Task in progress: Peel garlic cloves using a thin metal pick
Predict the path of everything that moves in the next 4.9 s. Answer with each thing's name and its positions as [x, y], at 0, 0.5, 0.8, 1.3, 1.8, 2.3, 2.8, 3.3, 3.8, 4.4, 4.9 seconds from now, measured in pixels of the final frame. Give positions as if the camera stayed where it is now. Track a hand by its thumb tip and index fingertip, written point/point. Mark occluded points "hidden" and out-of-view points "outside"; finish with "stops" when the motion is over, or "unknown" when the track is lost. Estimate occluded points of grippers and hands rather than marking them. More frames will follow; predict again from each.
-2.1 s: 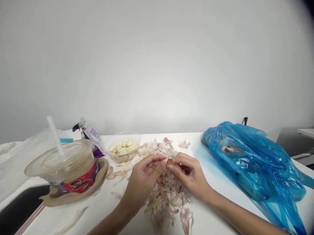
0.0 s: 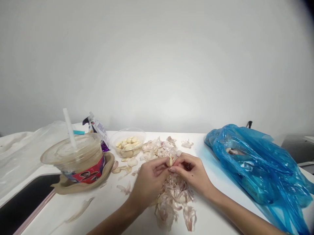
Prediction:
left hand: [174, 169]/[177, 173] [175, 168]/[175, 159] [175, 168]/[174, 155] [174, 165]/[175, 155] [174, 165]/[176, 157] [175, 165]/[178, 160] [175, 166]/[178, 161] stops
right hand: [171, 168]/[175, 170] [174, 164]/[175, 163] [173, 165]/[172, 164] [176, 162]/[172, 163] [176, 162]/[173, 164] [175, 163]/[171, 162] [175, 164]/[172, 166] [176, 164]/[172, 164] [175, 165]/[171, 164] [176, 166]/[171, 166] [176, 166]/[172, 167]

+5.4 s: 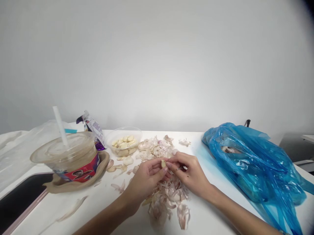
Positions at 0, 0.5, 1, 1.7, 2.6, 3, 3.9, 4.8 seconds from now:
left hand: [170, 166]/[174, 161] [170, 167]/[174, 160] [170, 168]/[173, 159] [172, 169]/[176, 162] [168, 163]/[173, 160] [167, 162]/[171, 156] [163, 157]/[166, 153] [162, 157]/[165, 155]
right hand: [170, 164]/[167, 167] [170, 165]/[166, 167] [170, 166]/[167, 168] [170, 168]/[166, 171] [171, 166]/[169, 175] [172, 164]/[169, 172] [170, 170]/[159, 165] [168, 172]/[161, 171]

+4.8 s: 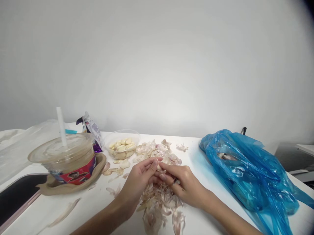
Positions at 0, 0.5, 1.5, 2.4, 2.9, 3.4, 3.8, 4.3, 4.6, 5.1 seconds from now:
thin metal pick: [175, 181] [174, 183] [174, 183] [174, 184] [173, 184] [172, 185] stops
left hand: [159, 161]/[163, 159] [159, 163]/[162, 159] [161, 163]/[165, 162] [162, 163]/[166, 162] [163, 162]/[167, 165] [162, 164]/[165, 166] [162, 164]/[166, 167] [163, 164]/[166, 168] [162, 164]/[166, 167] [162, 164]/[165, 165]
right hand: [165, 176]/[158, 175] [164, 179]/[157, 173] [164, 179]/[156, 167] [165, 180]/[157, 171] [166, 181]/[158, 175] [165, 182]/[157, 175] [164, 183]/[157, 176] [164, 183]/[157, 176] [164, 183]/[156, 175] [166, 184]/[156, 173]

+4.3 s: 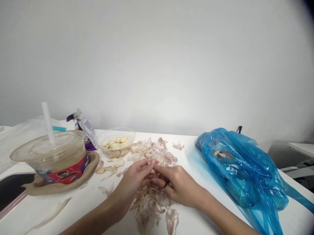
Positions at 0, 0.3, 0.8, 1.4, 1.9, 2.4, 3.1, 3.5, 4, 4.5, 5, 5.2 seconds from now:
garlic clove: [153, 171] [153, 171] [152, 171] [152, 171] [151, 170] [153, 164] [154, 167] [155, 165] [155, 166] [155, 166] [155, 168] [156, 169]
thin metal pick: [166, 185] [166, 185] [165, 186] hidden hidden hidden [179, 173] [175, 170] [176, 164] stops
left hand: [157, 163]/[160, 167] [156, 162]/[160, 165] [156, 163]/[159, 164] [158, 163]/[163, 168] [154, 162]/[159, 158] [154, 160]/[159, 153] [161, 166]/[158, 162] [156, 163]/[160, 158] [158, 166]/[162, 158] [158, 169]/[161, 161] [161, 170]/[163, 163] [162, 173]/[164, 164]
right hand: [158, 181]/[151, 175] [158, 182]/[150, 174] [159, 183]/[150, 172] [158, 183]/[153, 181] [159, 175]/[153, 176] [174, 158]/[162, 156] [193, 151]/[168, 164] [193, 150]/[170, 172] [170, 163]/[161, 161] [171, 166]/[161, 164] [171, 164]/[161, 165] [172, 162]/[161, 167]

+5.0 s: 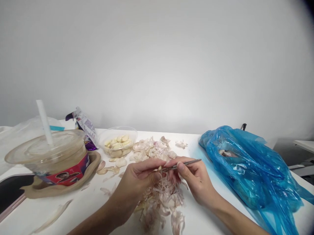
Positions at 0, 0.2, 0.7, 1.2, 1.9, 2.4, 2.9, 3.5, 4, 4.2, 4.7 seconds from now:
garlic clove: [159, 168] [160, 169] [164, 174] [161, 170] [161, 171] [161, 173] [160, 171] [154, 162] [161, 169] [158, 170] [158, 171]
left hand: [166, 170]/[167, 163] [167, 174]/[169, 164] [171, 176]/[171, 166] [165, 172]/[166, 164] [166, 173]/[168, 165] [168, 177]/[172, 167] [165, 174]/[168, 166] [154, 158]/[159, 155] [169, 175]/[165, 166] [166, 177]/[160, 167] [162, 174]/[161, 170]
right hand: [176, 164]/[165, 165] [178, 162]/[165, 167] [180, 160]/[169, 173] [179, 162]/[167, 170] [180, 162]/[168, 166] [180, 161]/[169, 168] [178, 161]/[167, 170] [175, 164]/[166, 175] [181, 167]/[171, 167] [177, 169]/[167, 166] [177, 170]/[166, 167]

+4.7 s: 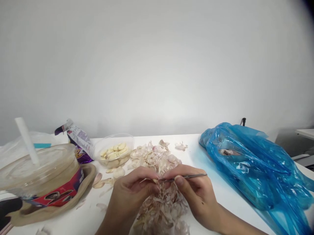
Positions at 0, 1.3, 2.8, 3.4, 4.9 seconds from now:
garlic clove: [156, 181] [159, 180] [160, 180] [158, 176] [157, 181]
left hand: [161, 184]/[158, 180] [162, 183]/[162, 175] [164, 182]/[165, 174] [159, 174]/[163, 168] [160, 173]/[163, 183]
right hand: [175, 179]/[162, 177] [175, 181]/[164, 183] [175, 180]/[164, 181] [177, 178]/[167, 176] [175, 184]/[169, 179]

